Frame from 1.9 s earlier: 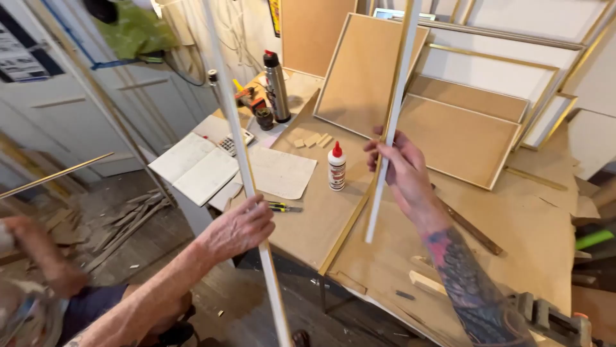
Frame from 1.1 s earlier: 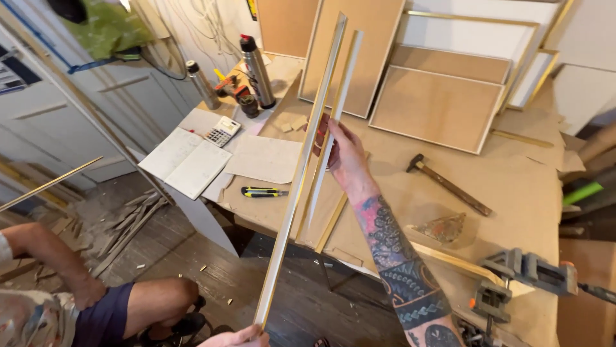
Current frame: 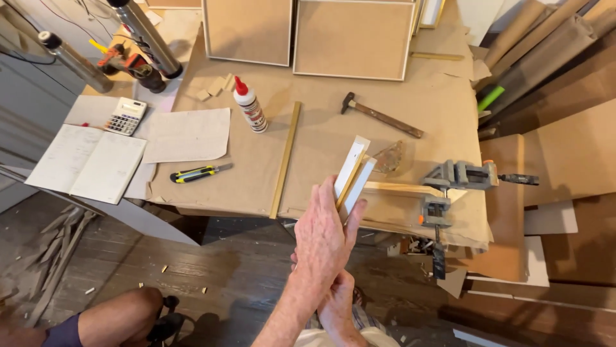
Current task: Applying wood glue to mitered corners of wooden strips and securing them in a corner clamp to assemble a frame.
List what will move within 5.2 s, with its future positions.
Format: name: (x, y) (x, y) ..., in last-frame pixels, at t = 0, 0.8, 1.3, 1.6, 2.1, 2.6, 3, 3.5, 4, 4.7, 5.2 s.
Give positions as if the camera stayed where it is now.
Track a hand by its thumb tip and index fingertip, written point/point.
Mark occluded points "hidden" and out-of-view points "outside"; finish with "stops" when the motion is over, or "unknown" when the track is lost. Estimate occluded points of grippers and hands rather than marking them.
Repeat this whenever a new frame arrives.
long white and gold frame strip: (345, 175) (268, 307) (247, 311) (238, 311) (224, 314) (215, 305) (216, 294) (235, 239) (252, 211) (249, 207) (225, 310)
short white and gold frame strip: (354, 191) (341, 228) (318, 241) (307, 241) (296, 243) (288, 242) (287, 239) (293, 188) (294, 157) (263, 208) (277, 232)
white glue bottle with red nozzle: (250, 106) (250, 106) (250, 106) (250, 106) (250, 106) (250, 106) (250, 106) (250, 106) (250, 106) (283, 74) (312, 98)
left hand: (362, 203)/(338, 183) (349, 234)/(326, 200) (328, 245)/(304, 216) (316, 246)/(294, 218) (306, 252)/(287, 226) (299, 253)/(281, 226) (295, 250)/(281, 223) (298, 202)/(285, 178) (295, 170)/(281, 150) (266, 228)/(247, 206) (280, 249)/(264, 224)
right hand: (303, 268)/(302, 254) (338, 210)/(343, 195) (320, 214)/(329, 203) (307, 217)/(322, 204) (294, 220)/(308, 201) (285, 221)/(299, 202) (286, 218)/(297, 202) (292, 169)/(301, 155) (332, 101)/(326, 113) (287, 53)/(278, 62) unknown

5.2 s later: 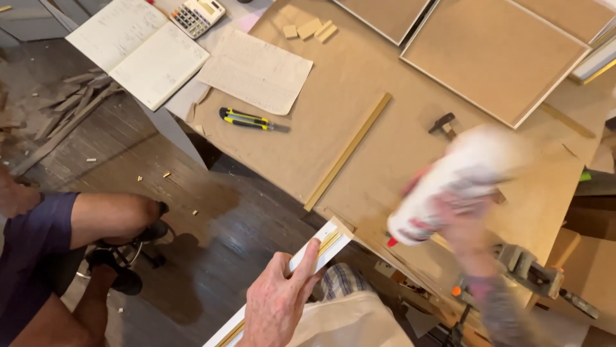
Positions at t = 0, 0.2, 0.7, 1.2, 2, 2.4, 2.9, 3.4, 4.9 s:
long white and gold frame strip: (236, 321) (232, 346) outside outside outside (247, 338) (309, 229) (292, 223) outside
short white and gold frame strip: (322, 258) (331, 279) (348, 310) (352, 308) (357, 309) (354, 292) (326, 233) (305, 233) (327, 330)
white glue bottle with red nozzle: (469, 154) (514, 214) (491, 197) (486, 188) (476, 166) (461, 124) (353, 78) (338, 63) (338, 63)
left hand: (315, 275)/(314, 245) (316, 294)/(318, 266) (329, 319)/(335, 291) (335, 317)/(340, 289) (340, 323)/(345, 289) (341, 309)/(344, 273) (315, 233)/(314, 214) (289, 240)/(281, 227) (316, 345)/(313, 308)

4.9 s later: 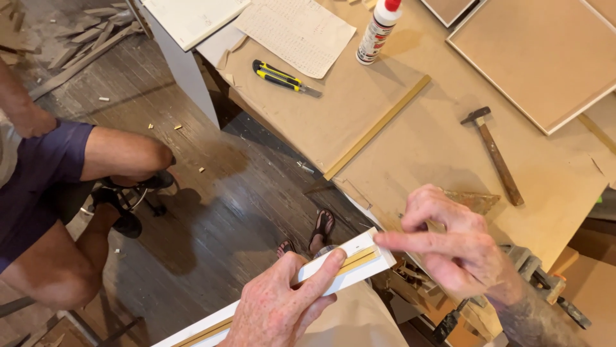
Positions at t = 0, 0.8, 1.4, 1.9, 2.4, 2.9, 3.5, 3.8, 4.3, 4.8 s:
right hand: (421, 234)/(385, 234) (426, 234)/(392, 229) (500, 296)/(418, 267) (476, 289)/(398, 243) (485, 311)/(402, 244) (462, 340)/(386, 251) (475, 311)/(404, 256) (478, 320)/(408, 261) (399, 276)/(434, 200) (400, 271)/(442, 196)

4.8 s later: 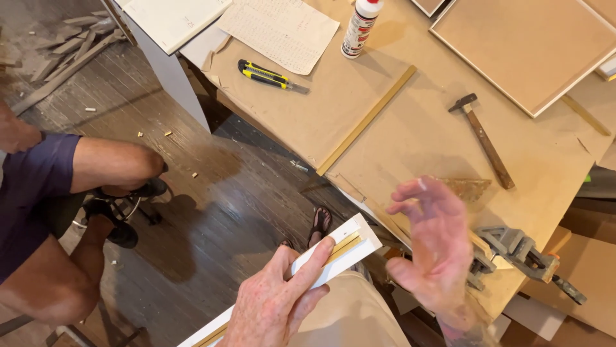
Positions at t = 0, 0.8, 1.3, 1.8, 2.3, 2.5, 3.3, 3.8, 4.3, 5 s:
long white and gold frame strip: (218, 322) (210, 336) (274, 254) (321, 272) outside outside outside outside (356, 296) (509, 258)
short white and gold frame strip: (335, 267) (325, 276) (259, 280) (295, 293) (443, 336) (458, 340) outside outside outside (478, 321)
left hand: (322, 285)/(327, 243) (314, 297)/(318, 252) (260, 304)/(268, 264) (299, 320)/(316, 282) outside/(482, 341) outside outside outside outside outside
right hand: (393, 258)/(430, 181) (456, 235)/(412, 195) (379, 237)/(385, 234) (385, 293)/(385, 291) outside outside outside outside outside/(614, 346) outside

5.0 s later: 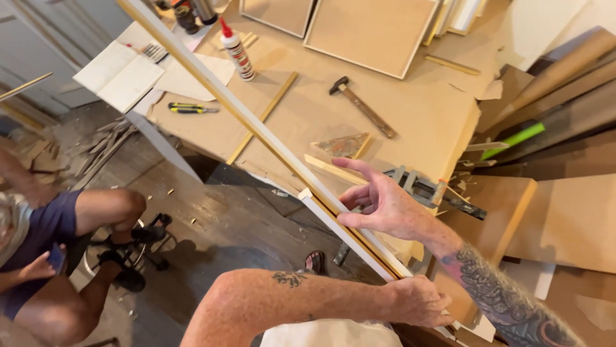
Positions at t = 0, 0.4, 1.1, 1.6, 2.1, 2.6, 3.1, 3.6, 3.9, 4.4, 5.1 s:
long white and gold frame strip: (289, 157) (412, 107) (449, 101) (450, 90) (440, 108) (435, 119) (432, 113) (431, 123) stops
short white and gold frame strip: (366, 254) (374, 235) (328, 156) (323, 170) (321, 171) (326, 165) stops
paint-stained triangular plate: (346, 146) (346, 146) (346, 146) (346, 146) (346, 146) (346, 146) (371, 157) (391, 169) (393, 173) stops
pale mitered wooden spacer block: (335, 171) (335, 171) (335, 171) (335, 171) (335, 171) (335, 171) (335, 171) (335, 171) (335, 171) (335, 171) (351, 186)
left hand: (431, 300)/(439, 312) (432, 294)/(462, 306) (368, 160)/(372, 160) (361, 177)/(372, 174) (360, 177)/(362, 177) (350, 143)/(356, 138) (361, 149)/(370, 143) (381, 161)/(391, 158) (384, 167)/(393, 161) (378, 168)/(382, 157) (340, 178)/(356, 173)
right hand: (340, 220)/(332, 164) (414, 161)/(420, 127) (456, 96)/(482, 81) (453, 93)/(477, 80) (445, 102)/(466, 88) (439, 105)/(449, 105) (430, 123)/(456, 114) (430, 125)/(453, 119) (430, 125)/(452, 119) (434, 126)/(454, 119) (427, 149)/(441, 136)

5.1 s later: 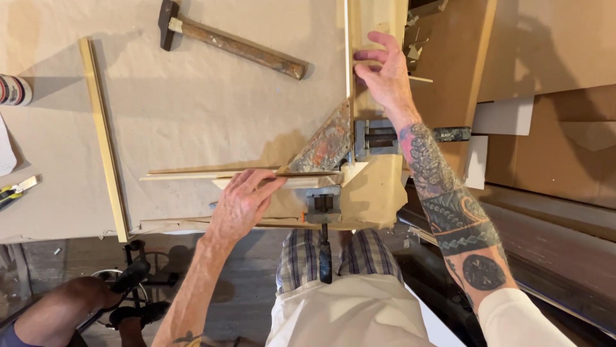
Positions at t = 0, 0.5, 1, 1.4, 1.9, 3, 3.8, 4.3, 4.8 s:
long white and gold frame strip: (347, 48) (330, 42) (330, 42) (330, 42) (330, 42) (330, 42) (330, 42) (352, 48) (355, 51)
short white and gold frame strip: (241, 174) (253, 173) (250, 173) stops
paint-stained triangular plate: (327, 147) (329, 143) (328, 138) (327, 138) (326, 138) (328, 137) (335, 127) stops
pale mitered wooden spacer block: (287, 182) (295, 177) (292, 166) (290, 167) (291, 170) (294, 176) (264, 181) stops
black corner clamp screw handle: (325, 261) (325, 261) (324, 258) (323, 259) (322, 262) (322, 249) (324, 261) stops
left hand: (267, 194)/(281, 180) (312, 195)/(327, 180) (321, 181)/(324, 178) (319, 179)/(322, 178) (321, 180)/(322, 178) (323, 181)/(324, 179) (334, 190)/(348, 158) (339, 189)/(353, 161) (344, 184)/(356, 160)
right hand: (357, 73)/(367, 38) (359, 249)/(369, 226) (326, 268)/(320, 265) (320, 271)/(330, 260) (328, 270)/(314, 266) (306, 241)/(312, 253) (350, 56)/(362, 44) (349, 47)/(356, 30) (373, 73)/(374, 52)

